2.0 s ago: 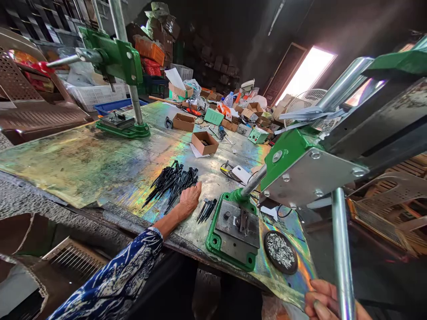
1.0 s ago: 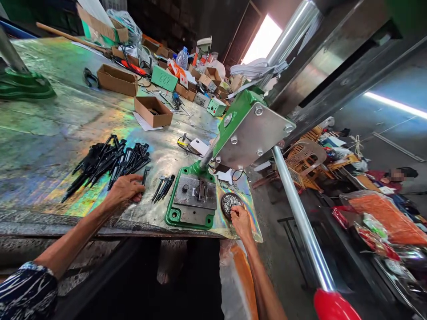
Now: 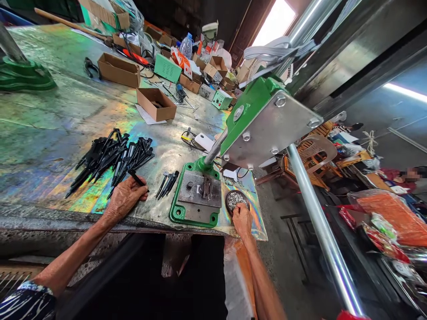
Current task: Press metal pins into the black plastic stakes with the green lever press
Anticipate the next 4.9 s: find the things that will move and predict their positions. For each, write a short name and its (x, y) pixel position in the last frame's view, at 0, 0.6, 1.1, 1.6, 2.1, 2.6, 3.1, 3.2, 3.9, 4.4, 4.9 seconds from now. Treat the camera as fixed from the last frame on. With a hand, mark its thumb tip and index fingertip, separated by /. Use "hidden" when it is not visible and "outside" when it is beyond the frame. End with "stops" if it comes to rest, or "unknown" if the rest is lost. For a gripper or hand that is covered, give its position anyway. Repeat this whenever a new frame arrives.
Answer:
black plastic stake: (138, 180) (138, 181) (139, 181) (138, 182) (138, 182) (138, 182) (138, 182) (137, 182) (136, 182) (175, 207) (177, 214)
left hand: (149, 187)/(146, 184) (150, 188)/(146, 185) (150, 188)/(147, 185) (151, 188)/(147, 185) (150, 188)/(147, 186) (150, 188)/(147, 186) (149, 188)/(147, 186) (148, 188)/(147, 186) (148, 186)/(145, 184) (188, 212)/(184, 208) (188, 217)/(187, 212)
right hand: (233, 205)/(235, 206) (239, 204)/(238, 206) (242, 205)/(240, 207) (242, 204)/(240, 207) (241, 204)/(239, 207) (241, 204)/(239, 206) (240, 203)/(238, 205) (240, 203)/(238, 205) (244, 201)/(242, 206) (211, 214)/(209, 221) (202, 219)/(200, 226)

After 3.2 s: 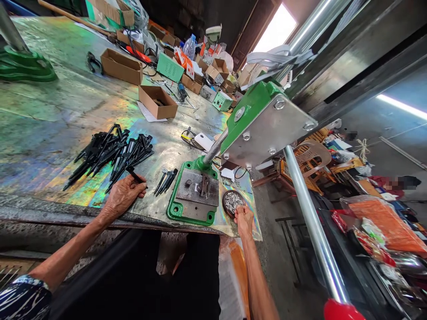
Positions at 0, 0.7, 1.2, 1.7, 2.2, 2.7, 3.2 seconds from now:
black plastic stake: (136, 178) (135, 178) (174, 202) (176, 209) (175, 209) (175, 205) (191, 194)
left hand: (147, 184)/(145, 182) (146, 182)/(144, 180) (187, 207)/(182, 204) (187, 212)/(185, 208) (187, 214)/(186, 211) (190, 211)/(188, 208) (197, 197)/(198, 197)
right hand: (237, 203)/(235, 205) (241, 200)/(239, 205) (209, 211)/(207, 217) (200, 215)/(197, 222) (200, 215)/(197, 221) (198, 211)/(194, 218) (201, 202)/(199, 204)

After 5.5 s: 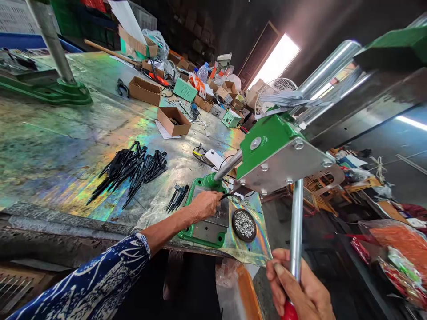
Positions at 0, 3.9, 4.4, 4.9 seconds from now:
silver press lever with red grip: (296, 242) (340, 265) stops
left hand: (217, 204)/(220, 202) (161, 179)/(162, 177) unknown
right hand: (273, 259)/(269, 255) (283, 247)/(269, 243) (241, 227)/(242, 229) (239, 227)/(242, 229)

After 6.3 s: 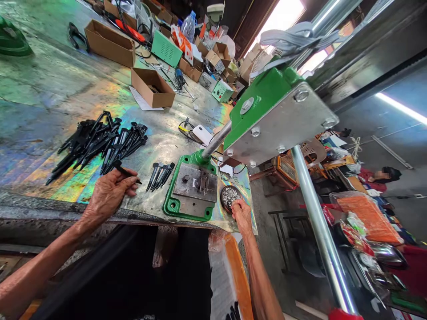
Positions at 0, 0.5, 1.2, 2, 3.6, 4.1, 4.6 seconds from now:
black plastic stake: (127, 173) (178, 205) (175, 214) (181, 198) (203, 171) (209, 173) (210, 172)
small metal pin: hidden (205, 216) (188, 228) (195, 213) hidden hidden hidden
left hand: (138, 177)/(136, 175) (186, 207)/(184, 204) (182, 218)/(183, 214) (193, 206)/(191, 203) (201, 178)/(204, 179) (202, 182)/(208, 178) (202, 184)/(209, 177)
right hand: (232, 199)/(231, 201) (211, 216)/(211, 222) (197, 233)/(196, 240) (196, 214)/(198, 219) (314, 253)/(296, 243) unknown

